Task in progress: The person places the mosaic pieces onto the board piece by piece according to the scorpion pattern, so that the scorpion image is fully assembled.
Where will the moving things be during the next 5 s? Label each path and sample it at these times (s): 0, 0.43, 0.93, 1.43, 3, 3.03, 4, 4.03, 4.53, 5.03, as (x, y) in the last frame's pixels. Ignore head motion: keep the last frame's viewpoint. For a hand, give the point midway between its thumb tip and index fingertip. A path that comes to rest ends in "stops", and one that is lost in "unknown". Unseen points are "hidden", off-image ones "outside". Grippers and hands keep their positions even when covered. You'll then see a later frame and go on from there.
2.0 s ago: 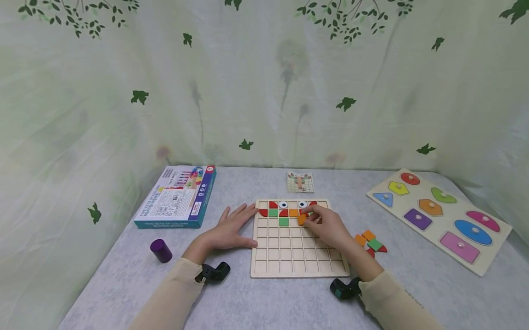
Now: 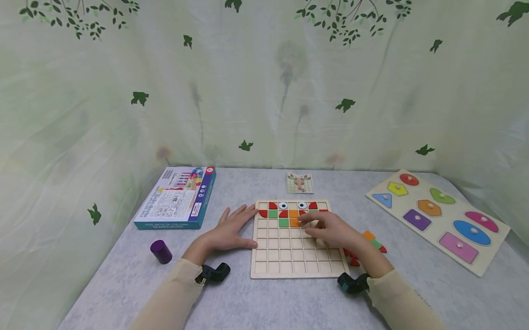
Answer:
green square tile: (377, 244) (377, 244) (377, 244) (377, 244) (362, 232) (361, 232) (343, 225) (343, 224) (336, 213) (324, 213)
right hand: (293, 226) (306, 225) (328, 227) (351, 233) (354, 233) (353, 233) (339, 223) (338, 222) (329, 210) (317, 212)

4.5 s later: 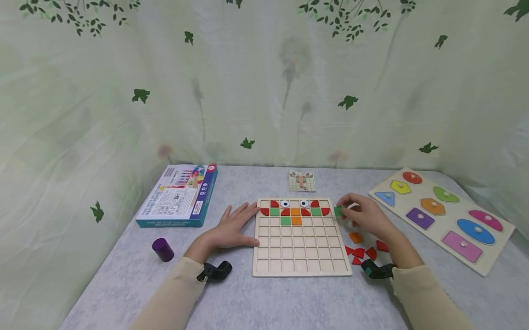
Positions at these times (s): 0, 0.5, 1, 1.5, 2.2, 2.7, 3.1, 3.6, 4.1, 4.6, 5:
green square tile: (338, 212) (326, 212) (317, 216) (313, 218) (307, 220) stops
right hand: (331, 209) (319, 211) (311, 215) (306, 217) (302, 219) (301, 221) (301, 223) (304, 221) (313, 220) (330, 215) (342, 213)

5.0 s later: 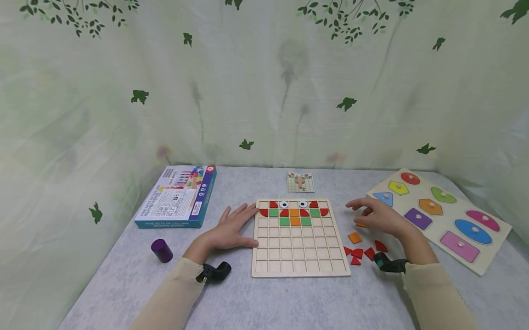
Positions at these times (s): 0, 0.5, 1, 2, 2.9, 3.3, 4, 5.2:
orange square tile: (361, 224) (361, 224) (360, 221) (348, 215) (328, 214) (318, 219) (305, 230) (296, 232)
right hand: (341, 214) (346, 221) (348, 222) (336, 216) (317, 215) (307, 219) (296, 231) (289, 234)

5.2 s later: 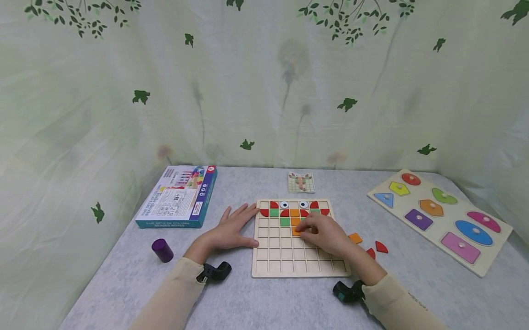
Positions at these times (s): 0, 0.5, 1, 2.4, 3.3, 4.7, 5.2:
orange square tile: (355, 238) (355, 238) (355, 238) (355, 238) (352, 233) (333, 219) (319, 224)
right hand: (290, 234) (293, 232) (300, 235) (344, 238) (342, 234) (323, 219) (312, 225)

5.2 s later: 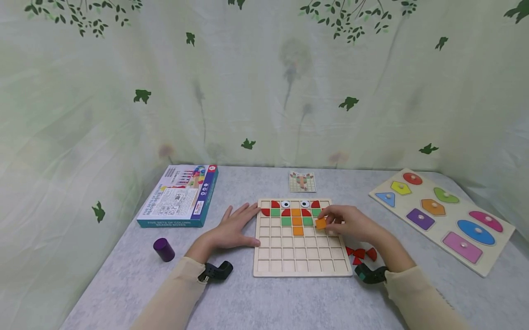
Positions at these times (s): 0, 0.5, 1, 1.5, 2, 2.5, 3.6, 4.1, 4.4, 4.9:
orange square tile: (321, 224) (311, 233) (304, 239) (302, 241) stops
right hand: (313, 224) (305, 234) (298, 240) (294, 241) (293, 242) (293, 242) (334, 233) (359, 237) (369, 243) (368, 244)

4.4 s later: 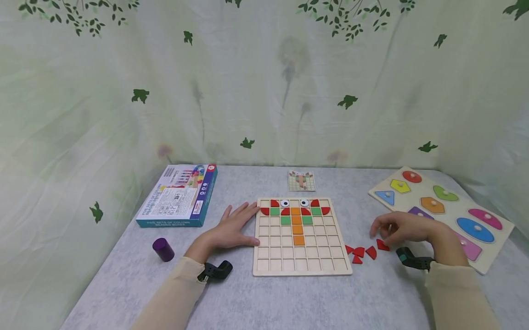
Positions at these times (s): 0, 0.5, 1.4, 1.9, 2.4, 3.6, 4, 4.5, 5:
red quarter-circle tile: (382, 245) (379, 243) (358, 222) (341, 217) (328, 221) (308, 229) stops
right hand: (368, 241) (368, 242) (346, 225) (330, 219) (318, 222) (299, 229) (299, 229) (301, 230) (308, 232)

